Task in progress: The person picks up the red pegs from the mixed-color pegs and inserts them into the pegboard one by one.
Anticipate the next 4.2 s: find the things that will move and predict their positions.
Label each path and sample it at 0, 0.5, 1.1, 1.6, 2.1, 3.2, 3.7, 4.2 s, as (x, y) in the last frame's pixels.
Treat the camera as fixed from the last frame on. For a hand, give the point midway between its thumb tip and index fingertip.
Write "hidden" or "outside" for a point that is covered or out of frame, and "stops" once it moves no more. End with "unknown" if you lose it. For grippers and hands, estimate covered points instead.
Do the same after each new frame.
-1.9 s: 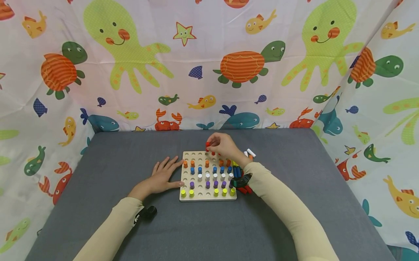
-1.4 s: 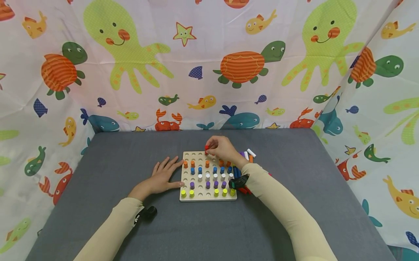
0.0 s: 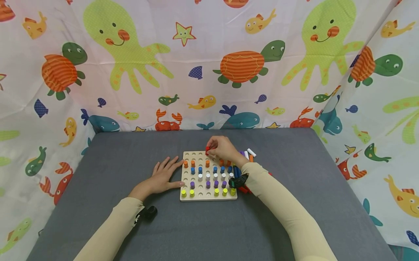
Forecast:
right hand: (209, 150) (209, 151) (208, 150) (209, 146) (220, 140) (264, 163) (273, 177) (271, 180)

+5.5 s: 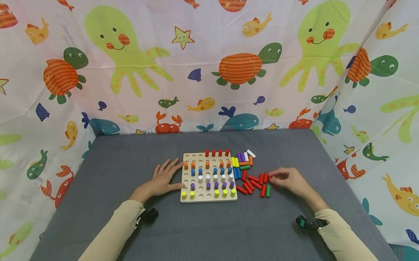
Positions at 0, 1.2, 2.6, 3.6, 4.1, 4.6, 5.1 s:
red wooden peg: (270, 179) (235, 156) (202, 147) (201, 152) stops
right hand: (269, 177) (237, 153) (204, 145) (202, 150) stops

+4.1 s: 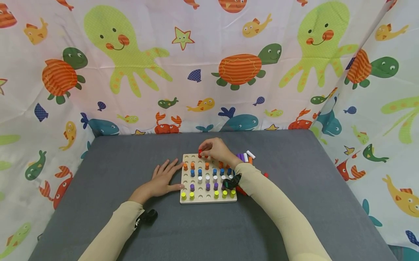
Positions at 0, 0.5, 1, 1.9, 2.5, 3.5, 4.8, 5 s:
right hand: (202, 151) (201, 152) (201, 152) (206, 144) (239, 146) (264, 175) (265, 173) (266, 173)

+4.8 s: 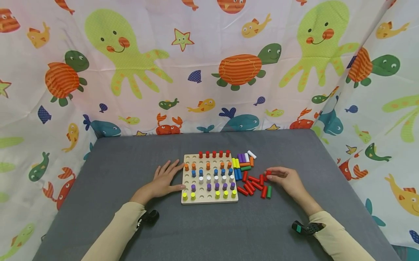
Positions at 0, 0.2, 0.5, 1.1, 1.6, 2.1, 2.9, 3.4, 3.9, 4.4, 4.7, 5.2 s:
red wooden peg: (268, 175) (268, 175) (266, 172) (249, 157) (231, 153) (212, 146) (202, 145) (197, 147) (193, 152) stops
right hand: (266, 172) (267, 173) (265, 170) (250, 156) (233, 150) (214, 144) (203, 143) (198, 145) (195, 149) (195, 151) stops

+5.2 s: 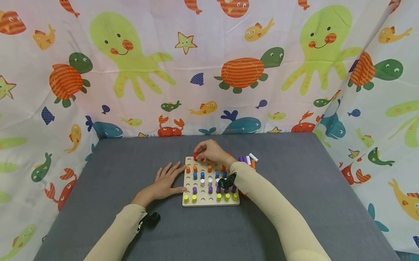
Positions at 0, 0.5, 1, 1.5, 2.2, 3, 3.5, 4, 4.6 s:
right hand: (197, 155) (197, 150) (203, 143) (228, 142) (253, 167) (254, 179) stops

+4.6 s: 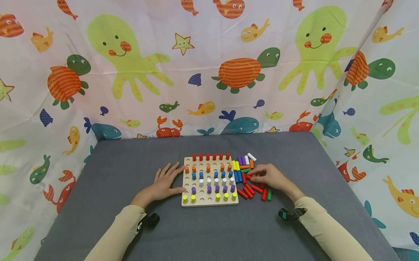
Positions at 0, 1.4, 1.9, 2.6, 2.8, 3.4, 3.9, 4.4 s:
red wooden peg: (249, 177) (229, 156) (215, 153) (201, 150) (198, 149) (189, 151) (187, 154) (187, 156)
right hand: (250, 176) (230, 157) (217, 153) (203, 149) (199, 148) (191, 150) (189, 152) (189, 155)

